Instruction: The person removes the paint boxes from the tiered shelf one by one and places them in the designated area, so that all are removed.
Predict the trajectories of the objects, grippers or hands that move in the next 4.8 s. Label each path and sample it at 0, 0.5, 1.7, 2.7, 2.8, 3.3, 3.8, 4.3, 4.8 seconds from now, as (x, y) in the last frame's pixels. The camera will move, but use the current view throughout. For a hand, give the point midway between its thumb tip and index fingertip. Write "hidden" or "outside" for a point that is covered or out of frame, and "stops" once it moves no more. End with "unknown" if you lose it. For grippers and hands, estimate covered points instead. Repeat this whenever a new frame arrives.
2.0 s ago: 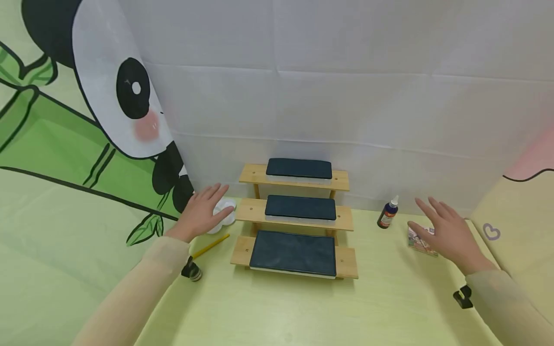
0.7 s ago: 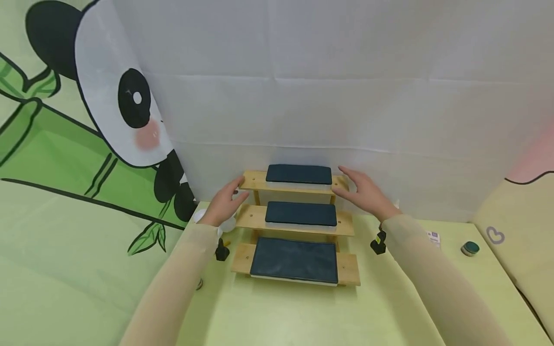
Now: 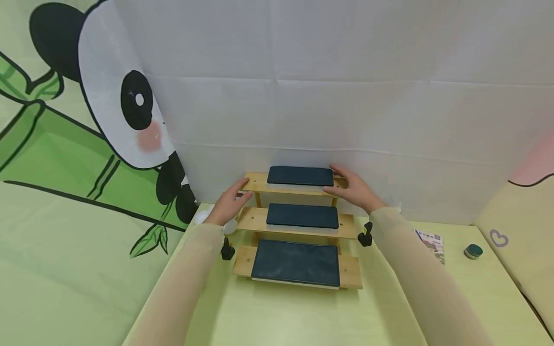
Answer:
narrow dark paint box: (300, 178) (300, 178) (304, 174) (314, 178) (315, 178) (319, 177) (325, 180) (339, 183) (354, 187)
right hand: (319, 176) (316, 176) (316, 175) (327, 179) (328, 179) (332, 176) (338, 180) (353, 184) (370, 188)

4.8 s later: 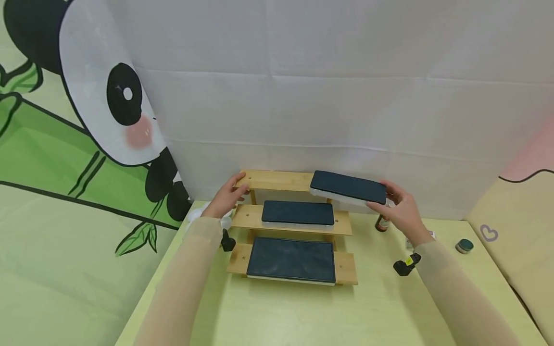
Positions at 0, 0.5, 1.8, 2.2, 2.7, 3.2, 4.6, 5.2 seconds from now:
narrow dark paint box: (348, 189) (373, 193) (396, 229) (393, 239) (390, 246) (389, 250) (380, 250) (376, 248)
right hand: (364, 191) (385, 201) (411, 238) (410, 248) (404, 254) (401, 264) (382, 272) (369, 246)

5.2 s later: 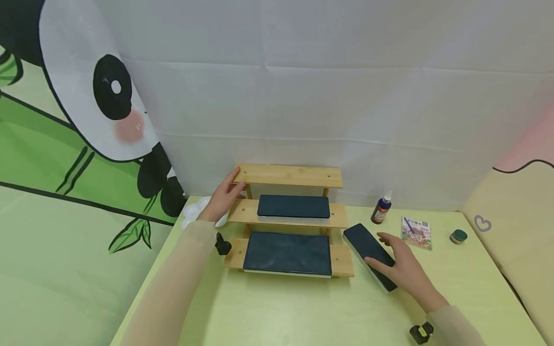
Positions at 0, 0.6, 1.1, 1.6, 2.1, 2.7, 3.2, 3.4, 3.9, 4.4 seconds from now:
narrow dark paint box: (293, 208) (293, 208) (293, 208) (293, 208) (293, 208) (295, 209) (296, 209) (297, 210) (305, 211) (322, 213)
left hand: (235, 175) (234, 189) (235, 203) stops
right hand: (364, 244) (341, 219) (325, 207) (313, 204) (309, 206) (309, 209) (310, 210) (311, 211) (319, 211) (336, 215)

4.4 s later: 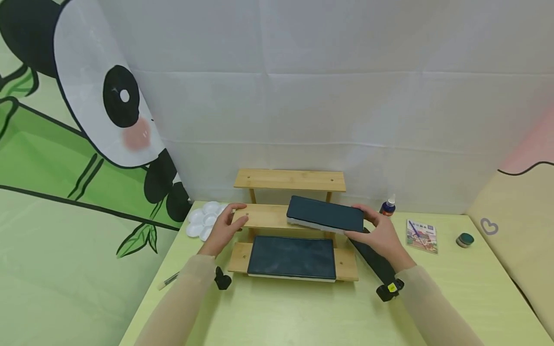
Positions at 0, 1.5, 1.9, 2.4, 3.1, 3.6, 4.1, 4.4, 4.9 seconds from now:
narrow dark paint box: (325, 216) (412, 236) (428, 249) (437, 263) (440, 270) (439, 273) (442, 280) stops
right hand: (339, 218) (428, 248) (444, 261) (451, 274) (455, 281) (453, 288) (456, 294) (459, 298) (451, 298)

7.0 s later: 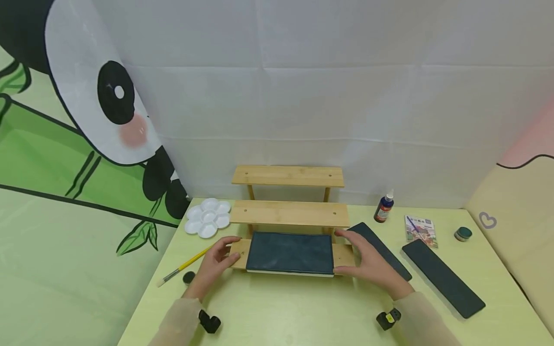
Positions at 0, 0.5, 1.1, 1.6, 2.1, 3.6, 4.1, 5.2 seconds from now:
wide dark paint box: (290, 254) (290, 254) (290, 253) (292, 254) (294, 254) (312, 248) (316, 252) (315, 283)
right hand: (327, 248) (317, 252) (313, 252) (315, 254) (316, 254) (337, 252) (341, 257) (345, 283)

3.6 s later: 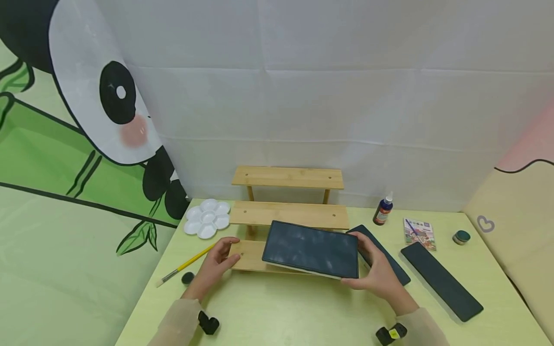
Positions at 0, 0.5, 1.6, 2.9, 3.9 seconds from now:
wide dark paint box: (312, 250) (315, 253) (314, 285) (305, 314) (302, 312)
right hand: (337, 254) (340, 258) (344, 285) (329, 308) (325, 311)

